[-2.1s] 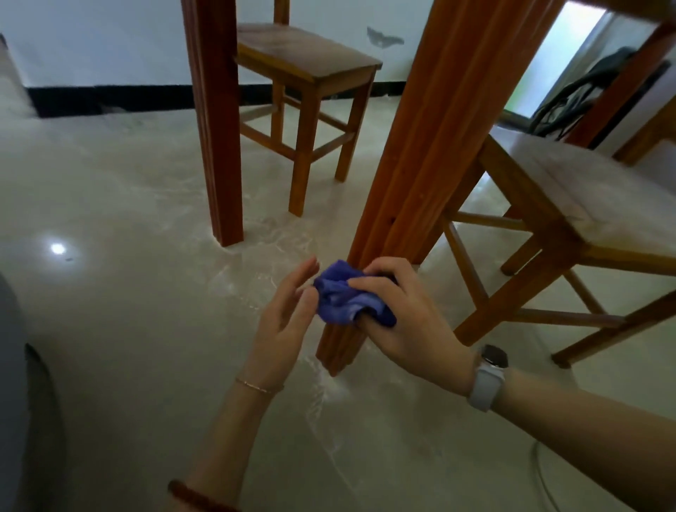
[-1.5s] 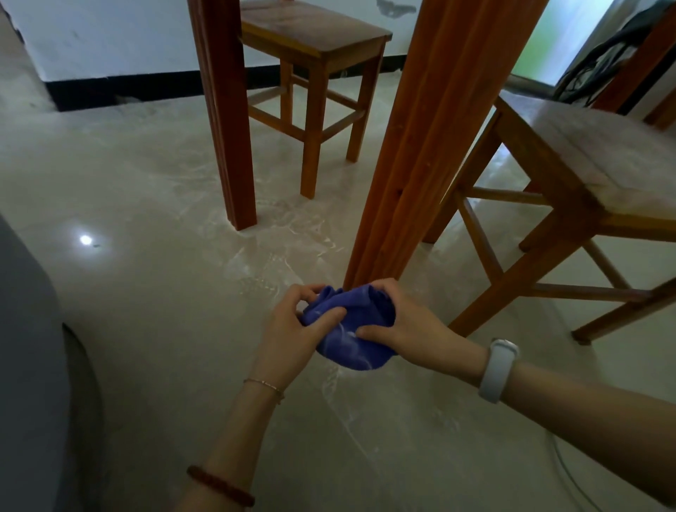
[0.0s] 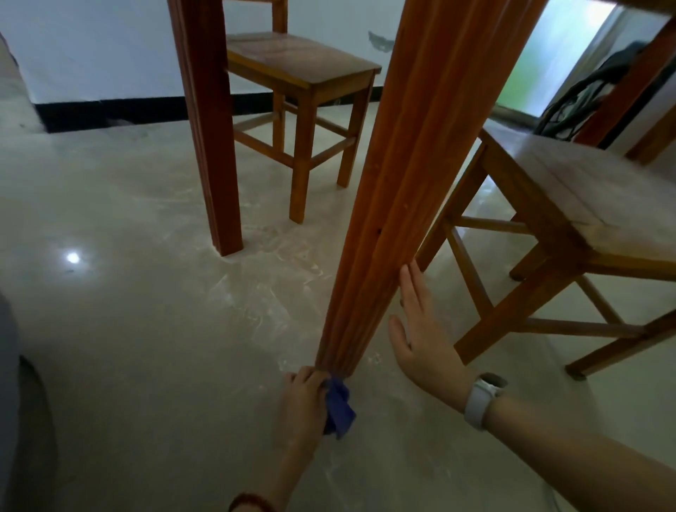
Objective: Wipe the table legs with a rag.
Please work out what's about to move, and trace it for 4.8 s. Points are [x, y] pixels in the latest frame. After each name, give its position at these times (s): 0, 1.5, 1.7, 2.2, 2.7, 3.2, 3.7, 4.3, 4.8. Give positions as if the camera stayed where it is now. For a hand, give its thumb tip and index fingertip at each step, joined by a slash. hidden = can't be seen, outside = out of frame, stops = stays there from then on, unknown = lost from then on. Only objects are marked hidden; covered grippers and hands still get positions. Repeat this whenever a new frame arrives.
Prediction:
blue-purple rag: [337, 406] [410, 352] [463, 358] [523, 118] [414, 289] [387, 365] [355, 439] [298, 403] hidden
left hand: [322, 379]/[329, 372] [414, 335]/[411, 320] [454, 324]/[449, 307] [448, 191]/[410, 142] [384, 259]/[345, 242] [370, 291]/[329, 280] [314, 369]/[281, 351] [156, 367]/[144, 345] unknown
right hand: [385, 310]/[406, 266] [424, 342]/[420, 283] [453, 365]/[436, 304] [528, 121]/[546, 82] [410, 278]/[410, 285] [386, 358]/[379, 360] [365, 435]/[341, 415] [313, 394]/[290, 400] unknown

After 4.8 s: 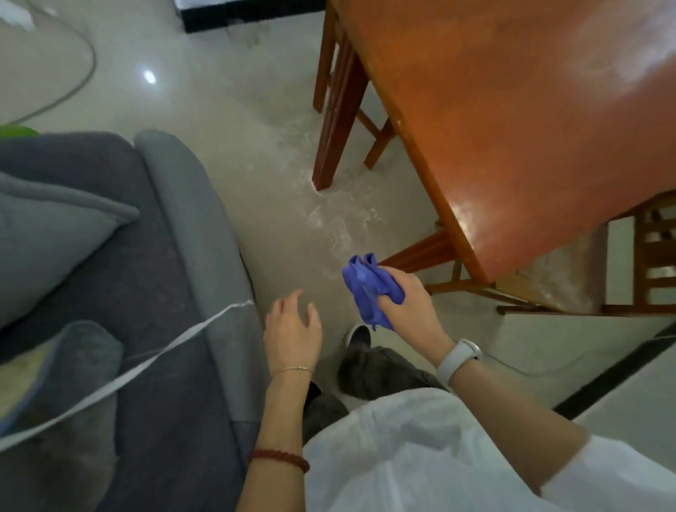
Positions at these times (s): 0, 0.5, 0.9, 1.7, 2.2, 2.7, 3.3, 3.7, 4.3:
blue-purple rag: [370, 288] [403, 92] [483, 39] [336, 185] [379, 236] [411, 251] [378, 253] [361, 258] [352, 246]
left hand: [308, 303]/[296, 287] [348, 39]/[341, 22] outside [341, 138]/[356, 150] [389, 197]/[403, 200] [393, 205]/[411, 203] [396, 255]/[427, 248] [383, 250]/[407, 249] [362, 220]/[375, 224]
right hand: [376, 291]/[374, 266] [418, 93]/[407, 78] [481, 56]/[508, 23] [328, 181]/[332, 188] [366, 230]/[378, 240] [387, 249]/[402, 244] [371, 249]/[378, 245] [356, 253]/[365, 257] [348, 247]/[357, 251]

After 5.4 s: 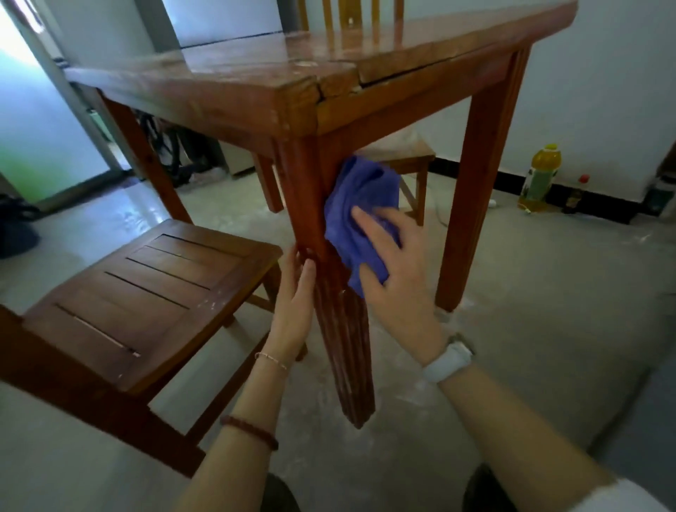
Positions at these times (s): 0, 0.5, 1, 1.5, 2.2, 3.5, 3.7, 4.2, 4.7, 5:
blue-purple rag: [360, 216] [368, 382] [357, 378] [356, 437] [347, 434] [332, 439] [353, 412] [363, 356] [384, 318] [350, 271]
left hand: [312, 254]/[303, 233] [331, 260]/[303, 236] [337, 295]/[310, 265] [330, 400]/[327, 380] [331, 413]/[328, 406] [326, 407]/[322, 403] [323, 386]/[317, 377] [330, 318]/[320, 296] [324, 312]/[318, 292] [298, 274]/[312, 264]
right hand: [361, 251]/[358, 206] [371, 386]/[364, 376] [345, 384]/[347, 369] [358, 427]/[351, 421] [342, 413]/[339, 399] [331, 428]/[337, 405] [359, 396]/[366, 391] [343, 366]/[360, 347] [372, 318]/[399, 292] [327, 281]/[347, 254]

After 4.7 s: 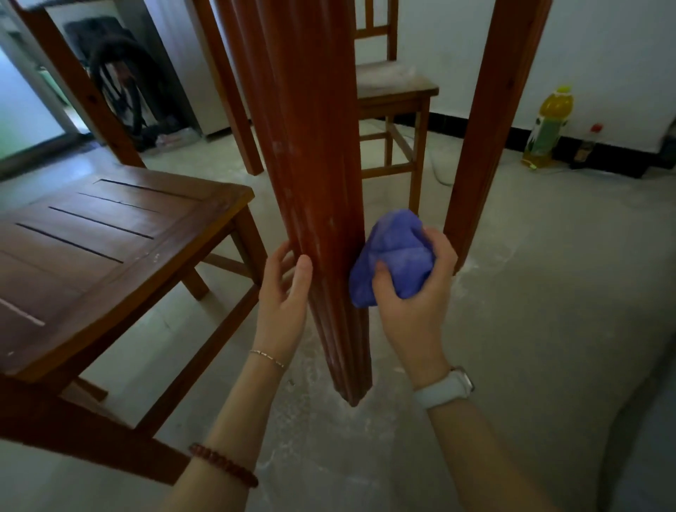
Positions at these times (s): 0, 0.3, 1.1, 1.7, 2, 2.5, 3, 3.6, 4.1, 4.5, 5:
blue-purple rag: [393, 259] [344, 175] [364, 332] [371, 201] [382, 334] [365, 110] [370, 359] [328, 182] [339, 295] [345, 397] [322, 314]
left hand: [307, 254]/[299, 232] [265, 193]/[287, 179] [277, 200]/[286, 179] [317, 208]/[292, 194] [309, 223]/[291, 206] [310, 173]/[270, 172] [338, 303]/[310, 284] [269, 224]/[280, 201] [231, 269]/[249, 262] [238, 347]/[246, 336] [250, 330]/[255, 323]
right hand: [376, 259]/[414, 221] [308, 192]/[339, 148] [349, 332]/[356, 302] [354, 186]/[356, 192] [376, 313]/[374, 309] [343, 90]/[337, 75] [371, 349]/[368, 345] [300, 211]/[317, 154] [314, 334]/[311, 328] [334, 422]/[325, 413] [304, 348]/[288, 329]

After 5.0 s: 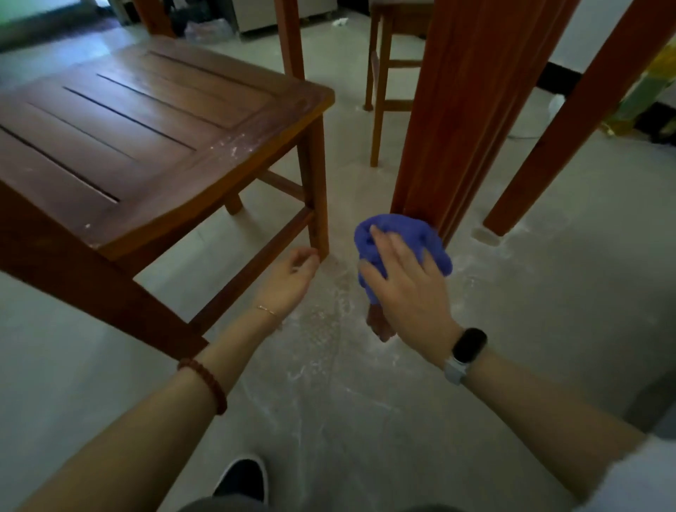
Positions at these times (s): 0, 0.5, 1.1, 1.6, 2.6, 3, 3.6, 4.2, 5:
blue-purple rag: [401, 248] [362, 358] [344, 351] [346, 349] [389, 183] [397, 237] [443, 52] outside [390, 181]
left hand: [317, 251]/[319, 246] [342, 318]/[345, 299] [355, 311]/[348, 313] [330, 294]/[368, 321] [401, 201]/[389, 170] [412, 232]/[400, 217] [473, 4]/outside outside [411, 138]/[419, 133]
right hand: [375, 279]/[362, 257] [369, 353]/[350, 339] [363, 316]/[379, 304] [371, 357]/[356, 323] [443, 226]/[466, 176] [429, 243]/[455, 200] [467, 175]/[500, 114] outside [426, 225]/[467, 184]

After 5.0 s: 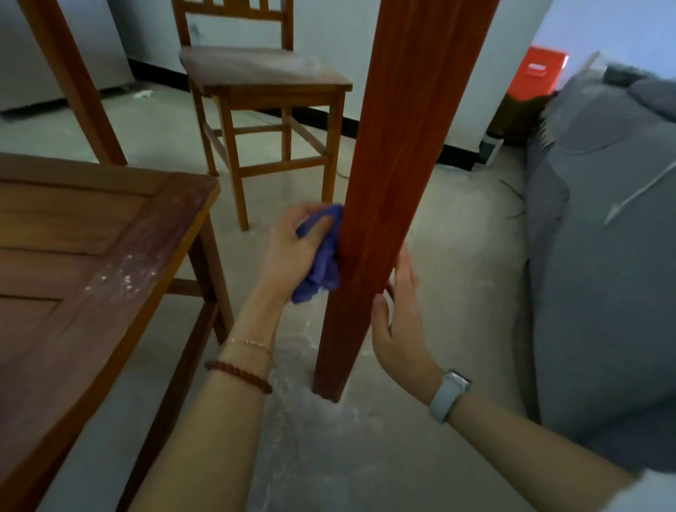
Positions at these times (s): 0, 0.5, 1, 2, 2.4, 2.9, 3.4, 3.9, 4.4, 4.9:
blue-purple rag: [320, 253] [312, 381] [345, 407] [434, 239] [455, 309] [436, 220] [413, 282] [462, 375] hidden hidden
left hand: [328, 211]/[331, 205] [306, 349]/[312, 349] [330, 376]/[329, 377] [434, 216]/[428, 196] [435, 268]/[454, 260] [408, 233]/[383, 173] [403, 238]/[383, 176] [398, 285]/[347, 241] unknown
right hand: [376, 285]/[396, 240] [373, 308]/[387, 260] [385, 330]/[381, 283] [449, 262]/[442, 225] [432, 284]/[422, 240] [437, 199]/[432, 162] [417, 226]/[401, 217] [440, 325]/[442, 351] outside unknown

